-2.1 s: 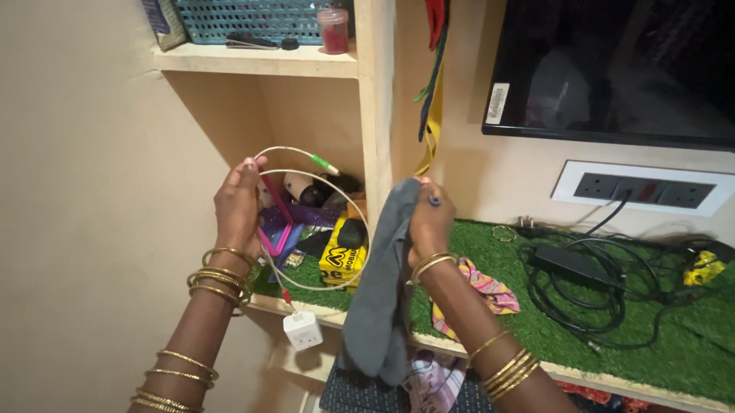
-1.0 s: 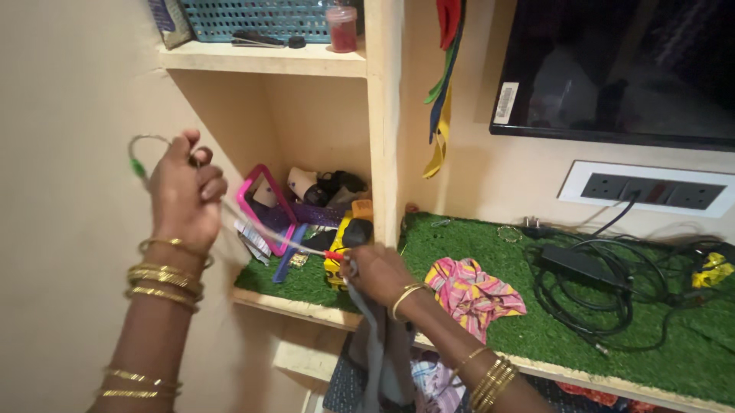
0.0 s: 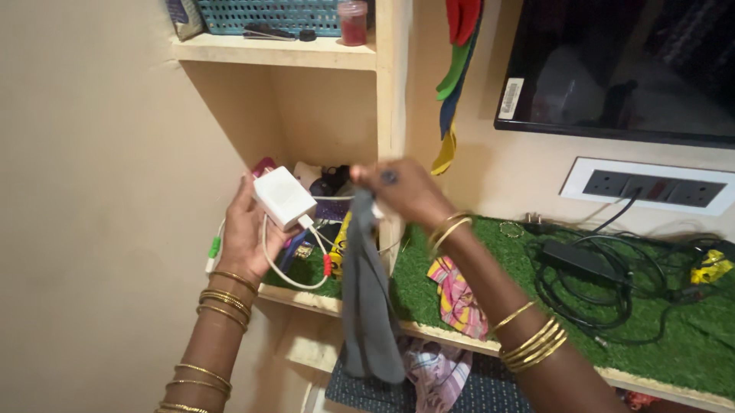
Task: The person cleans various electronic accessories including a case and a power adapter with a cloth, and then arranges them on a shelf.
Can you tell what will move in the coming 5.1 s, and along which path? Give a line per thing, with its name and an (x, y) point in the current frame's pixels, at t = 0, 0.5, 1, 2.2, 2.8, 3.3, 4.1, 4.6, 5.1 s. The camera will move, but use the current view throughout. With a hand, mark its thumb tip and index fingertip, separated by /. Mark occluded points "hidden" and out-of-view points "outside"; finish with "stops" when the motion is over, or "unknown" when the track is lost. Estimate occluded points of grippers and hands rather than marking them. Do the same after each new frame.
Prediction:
white charger with cable: (284, 197) (300, 224) (307, 231) (334, 230) (340, 220) (333, 217) (333, 218) (308, 220) (305, 216)
grey cloth: (370, 293) (339, 270) (349, 289) (381, 269) (376, 262) (368, 263) (365, 261) (353, 274) (347, 272)
left hand: (249, 175)/(278, 171) (297, 186)/(322, 181) (310, 181)/(325, 190) (328, 183)/(352, 204) (331, 178)/(357, 203) (333, 177)/(365, 187) (317, 183)/(351, 176) (301, 180)/(314, 173) (295, 180)/(302, 164)
right hand: (355, 177)/(375, 195) (294, 184)/(300, 152) (313, 184)/(322, 156) (353, 193)/(347, 173) (358, 162)/(355, 163) (359, 160)/(352, 164) (378, 158)/(368, 156) (323, 202)/(336, 170) (325, 205)/(331, 176)

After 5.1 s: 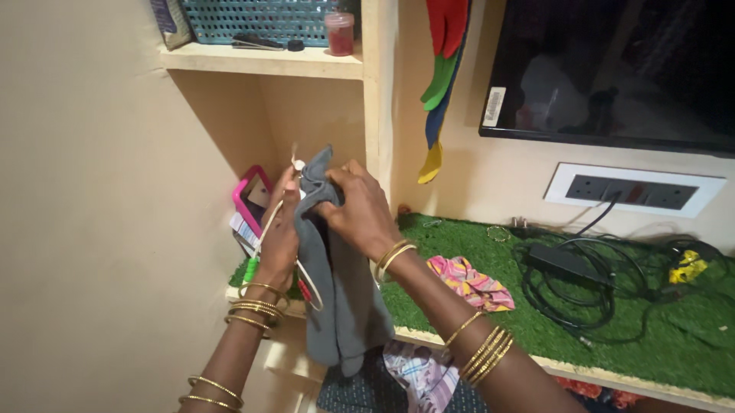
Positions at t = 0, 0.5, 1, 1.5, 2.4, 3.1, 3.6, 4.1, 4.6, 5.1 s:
white charger with cable: (296, 220) (290, 220) (311, 222) (316, 234) (319, 235) (325, 223) (330, 226) (294, 228) (304, 218) (309, 226)
grey cloth: (339, 275) (367, 290) (377, 304) (339, 293) (367, 307) (367, 302) (359, 300) (364, 319) (356, 299) (353, 293)
left hand: (287, 184)/(294, 169) (267, 186)/(289, 175) (310, 199)/(299, 164) (307, 196)/(311, 169) (288, 191)/(321, 181) (301, 179)/(317, 164) (310, 180)/(327, 168) (284, 186)/(307, 182) (281, 183)/(308, 172) (295, 185)/(317, 174)
right hand: (316, 209)/(323, 180) (339, 193)/(346, 181) (312, 202)/(308, 187) (317, 233)/(312, 178) (330, 209)/(336, 199) (340, 206)/(338, 190) (319, 199)/(332, 184) (297, 227)/(296, 188) (296, 205)/(307, 174) (308, 223)/(319, 190)

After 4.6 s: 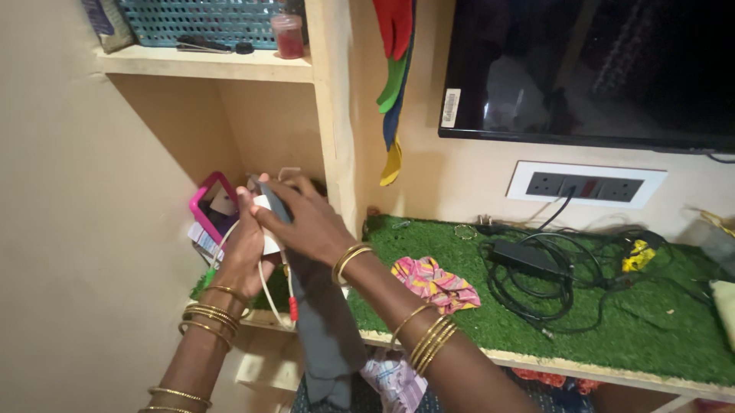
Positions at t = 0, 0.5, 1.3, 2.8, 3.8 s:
white charger with cable: (268, 226) (273, 234) (282, 246) (284, 237) (248, 196)
grey cloth: (322, 307) (319, 301) (335, 307) (329, 314) (320, 328)
left hand: (241, 190)/(271, 179) (255, 192)/(280, 180) (251, 203)/(299, 222) (257, 189)/(289, 190) (261, 170)/(275, 168)
right hand: (256, 213)/(269, 180) (269, 231)/(281, 197) (272, 217)/(284, 221) (278, 220)/(275, 185) (260, 207)/(262, 198)

